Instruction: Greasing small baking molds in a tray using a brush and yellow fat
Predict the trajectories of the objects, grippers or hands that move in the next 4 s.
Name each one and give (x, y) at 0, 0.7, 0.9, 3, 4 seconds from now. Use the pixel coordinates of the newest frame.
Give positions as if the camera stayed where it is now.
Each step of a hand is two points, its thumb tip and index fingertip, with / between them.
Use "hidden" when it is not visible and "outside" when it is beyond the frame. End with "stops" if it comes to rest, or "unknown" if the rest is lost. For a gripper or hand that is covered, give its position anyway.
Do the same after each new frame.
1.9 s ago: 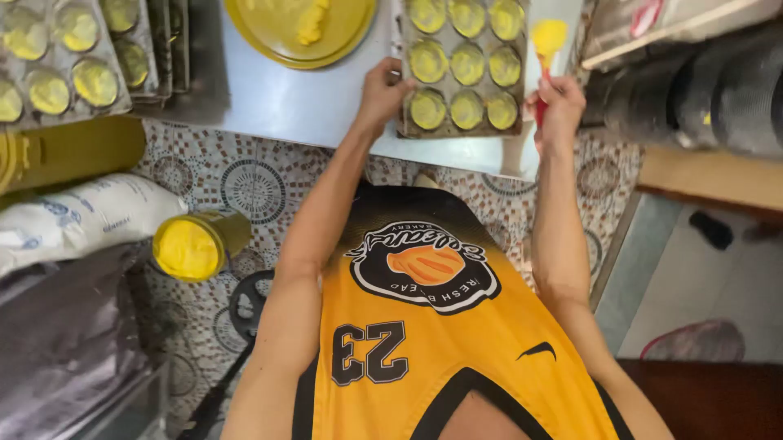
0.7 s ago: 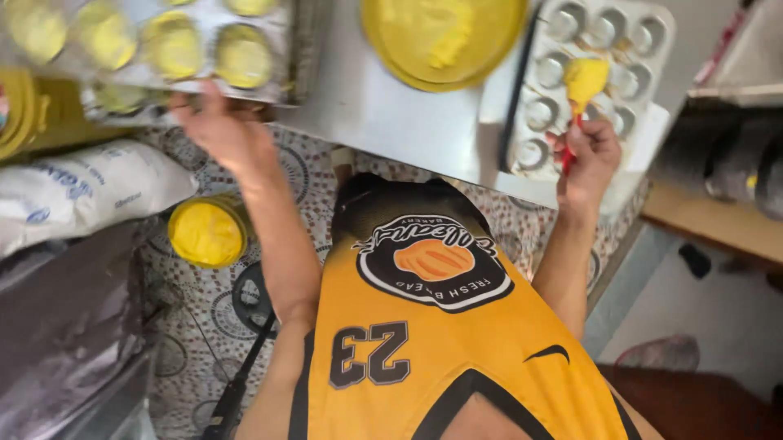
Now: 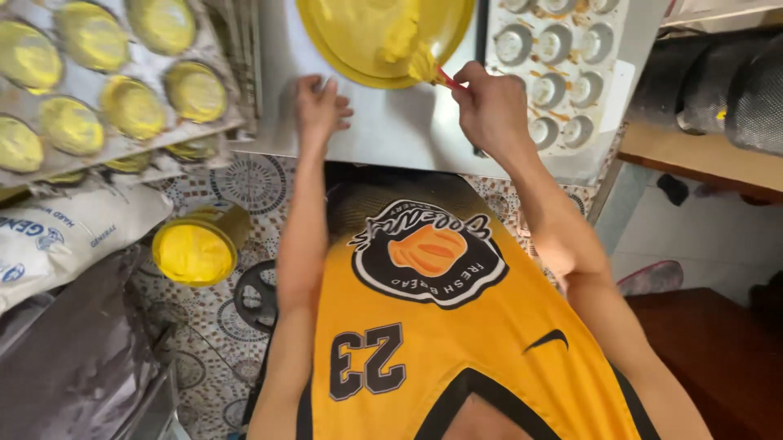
red-handled pastry brush: (438, 75) (394, 23) (501, 69) (520, 69) (516, 126)
white muffin tray: (554, 55) (554, 55) (554, 55) (546, 91) (545, 112)
left hand: (332, 80)/(323, 80) (345, 63)/(344, 68) (394, 102)/(395, 103) (487, 117)/(475, 111) (479, 116)/(473, 113)
right hand: (460, 86)/(463, 84) (403, 31)/(409, 37) (505, 83)/(508, 80) (557, 67)/(546, 71) (536, 148)/(518, 137)

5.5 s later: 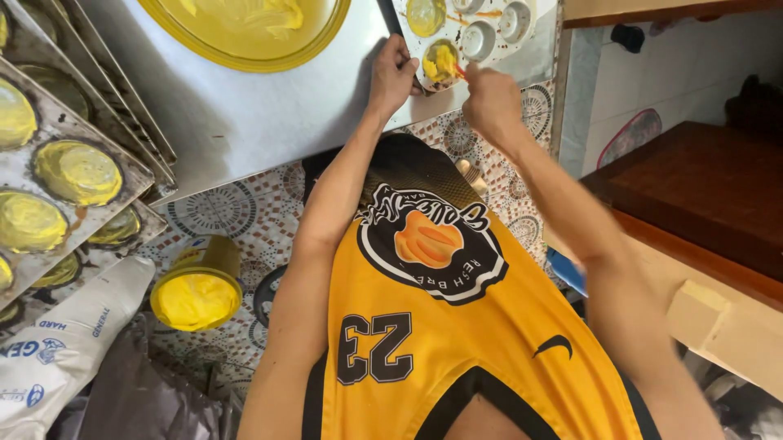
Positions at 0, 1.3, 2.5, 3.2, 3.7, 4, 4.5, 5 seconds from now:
red-handled pastry brush: (455, 67) (495, 51) (498, 43) (544, 50) (528, 43) (528, 46) (537, 37) (538, 45)
white muffin tray: (467, 18) (469, 19) (468, 10) (478, 4) outside outside outside outside
right hand: (484, 91)/(468, 84) (507, 62)/(505, 60) (512, 62)/(505, 65) (552, 72)/(549, 72) (533, 52)/(532, 52) (550, 63)/(542, 63) (550, 52)/(540, 55) (558, 64)/(549, 60)

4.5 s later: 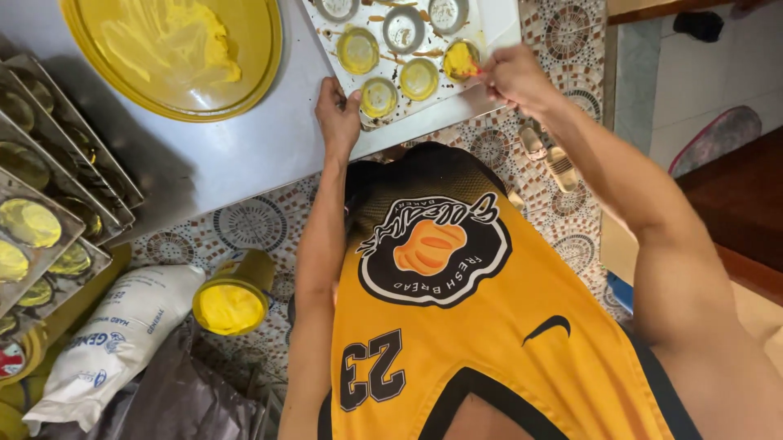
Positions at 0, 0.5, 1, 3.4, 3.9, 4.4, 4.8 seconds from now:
red-handled pastry brush: (473, 68) (476, 77) (420, 71) hidden hidden (279, 10) (469, 23)
white muffin tray: (399, 32) (402, 38) (397, 40) (377, 9) (377, 9) (377, 9) (413, 38)
left hand: (356, 95)/(342, 100) (357, 98)/(344, 102) (359, 97)/(346, 100) (200, 106)/(218, 109) (192, 107)/(203, 117) (269, 124)/(273, 127) (364, 100)/(355, 93)
right hand: (490, 83)/(481, 87) (500, 94)/(490, 91) (452, 84)/(433, 77) unknown

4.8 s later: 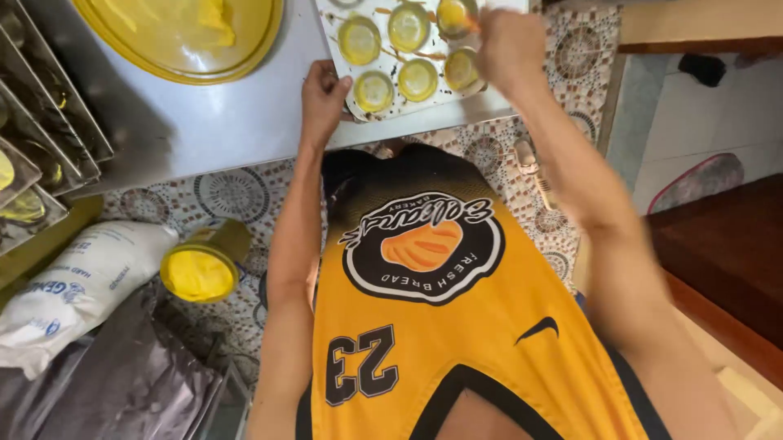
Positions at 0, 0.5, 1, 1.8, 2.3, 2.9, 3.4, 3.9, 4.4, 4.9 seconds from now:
red-handled pastry brush: (466, 21) (462, 11) (464, 5) (451, 12) (449, 8) outside outside outside outside outside
white muffin tray: (406, 27) (406, 25) (398, 20) (388, 2) (387, 0) (366, 9) (350, 7) (354, 2) (330, 3) (353, 2)
left hand: (349, 83)/(341, 75) (353, 73)/(337, 80) (352, 69)/(333, 78) (351, 68)/(332, 80) (348, 71)/(337, 78) (347, 74)/(334, 79) (334, 41)/(318, 45) (344, 32)/(326, 42) (333, 37)/(316, 46) (338, 37)/(322, 45)
right hand: (491, 38)/(480, 37) (503, 21)/(486, 21) (494, 19)/(479, 2) (480, 33)/(474, 40) (470, 34)/(466, 36) (363, 33)/(356, 30) (357, 6)/(356, 16) outside (364, 7)/outside outside

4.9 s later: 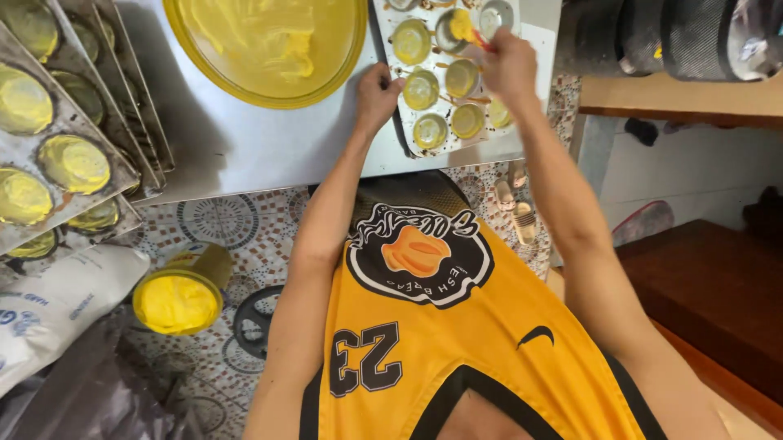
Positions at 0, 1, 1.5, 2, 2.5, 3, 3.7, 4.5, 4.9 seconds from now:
red-handled pastry brush: (475, 35) (465, 23) (460, 28) (361, 55) (294, 79) (530, 52) (519, 31) (516, 26) (531, 34)
white muffin tray: (455, 59) (466, 53) (458, 55) (440, 64) (440, 64) (489, 63) (516, 47) (501, 60) (497, 66)
left hand: (402, 81)/(388, 86) (402, 75)/(386, 86) (401, 79)/(387, 87) (370, 118)/(365, 106) (289, 104)/(299, 110) (403, 99)/(394, 95) (410, 88)/(400, 94) stops
right hand: (489, 55)/(487, 55) (475, 42)/(484, 40) (463, 56)/(474, 36) (396, 67)/(393, 75) (320, 97)/(309, 88) (530, 57)/(535, 64) (526, 43)/(536, 48) (535, 39)/(535, 31) (545, 48)/(545, 50)

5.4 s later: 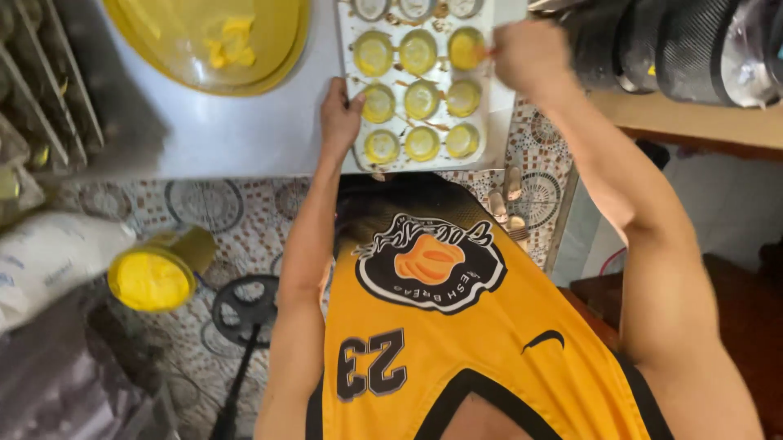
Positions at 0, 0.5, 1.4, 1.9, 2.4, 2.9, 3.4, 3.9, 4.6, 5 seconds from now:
red-handled pastry brush: (478, 50) (388, 54) (382, 11) (398, 8) (379, 2) (390, 12) (257, 31) (421, 1) outside outside
white muffin tray: (420, 73) (408, 73) (400, 62) (395, 60) (394, 63) (405, 62) (394, 71) (410, 68) (433, 64) (425, 60)
left hand: (365, 96)/(355, 93) (372, 72)/(355, 75) (372, 71)/(355, 75) (377, 67)/(358, 72) (374, 63)/(359, 69) (378, 60)/(369, 67) (264, 95)/(281, 105) (362, 93)/(357, 85) (373, 72)/(362, 73) (378, 71)/(365, 75)
right hand: (504, 53)/(503, 49) (418, 77)/(395, 55) outside/(400, 9) (417, 16)/(418, 20) (403, 13)/(401, 12) (403, 12)/(410, 11) (283, 51)/(279, 39) (432, 21)/(429, 23) outside outside

